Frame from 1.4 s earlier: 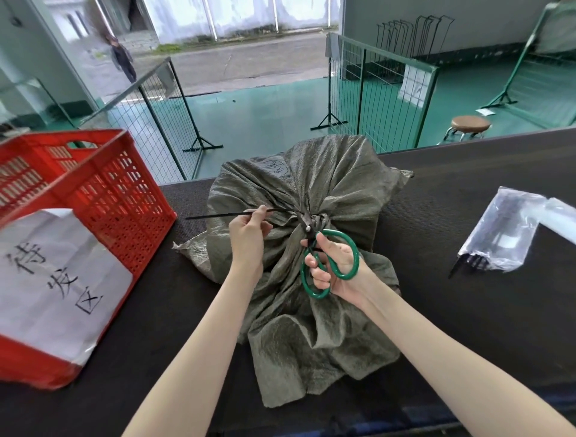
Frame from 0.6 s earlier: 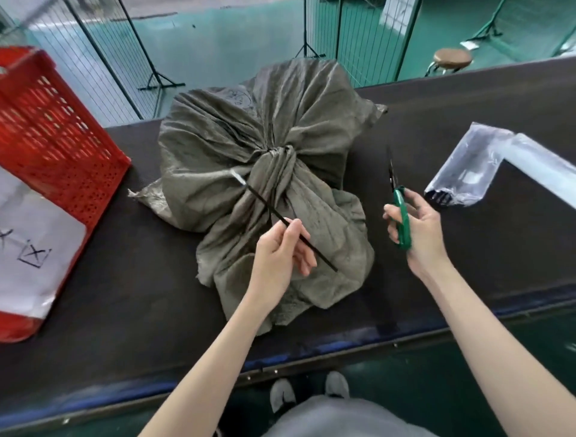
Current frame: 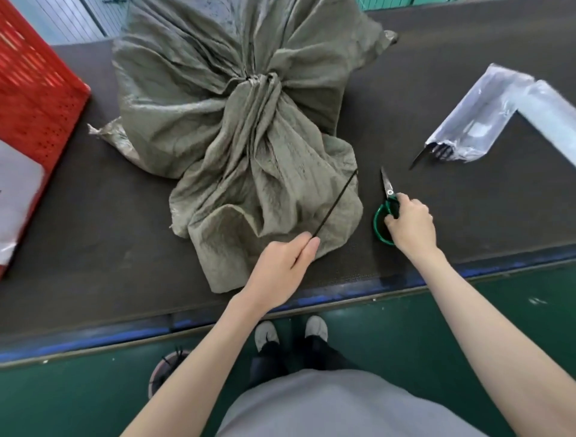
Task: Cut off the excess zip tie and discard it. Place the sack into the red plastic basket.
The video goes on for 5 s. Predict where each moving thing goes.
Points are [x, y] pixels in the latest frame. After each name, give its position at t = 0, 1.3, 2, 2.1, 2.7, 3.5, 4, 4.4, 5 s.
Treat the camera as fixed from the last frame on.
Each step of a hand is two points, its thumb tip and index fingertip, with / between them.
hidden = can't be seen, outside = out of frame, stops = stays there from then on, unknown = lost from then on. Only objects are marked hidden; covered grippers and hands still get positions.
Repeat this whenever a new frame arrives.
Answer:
green-handled scissors: [388, 209] [400, 202] stops
black zip tie tail: [331, 209] [145, 350] outside outside [117, 431] hidden hidden hidden hidden
left hand: [316, 237]/[305, 260] [148, 392]/[155, 384] outside outside outside outside [36, 371]/[42, 357] [99, 237]/[95, 221] [174, 117]/[147, 102]
right hand: [391, 216]/[400, 198] [141, 309]/[141, 322] [87, 400]/[91, 398] [90, 394]/[91, 394] [106, 378]/[106, 383] [106, 360]/[106, 365] [112, 309]/[103, 311] [160, 205]/[148, 189] [268, 107]/[313, 55]

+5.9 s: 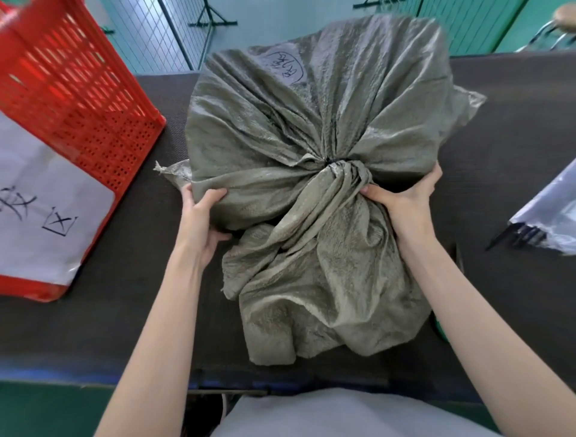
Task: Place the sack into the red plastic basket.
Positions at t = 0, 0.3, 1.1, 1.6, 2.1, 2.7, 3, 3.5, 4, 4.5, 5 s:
gray-green woven sack: [324, 176] [318, 188] [210, 16] outside outside outside outside outside outside outside outside
left hand: [224, 189]/[211, 179] [212, 215]/[197, 197] outside outside unknown
right hand: [356, 181]/[422, 149] [359, 199]/[427, 163] [321, 92]/[449, 16] [131, 14]/outside outside outside outside outside outside outside [83, 87]/[67, 89]

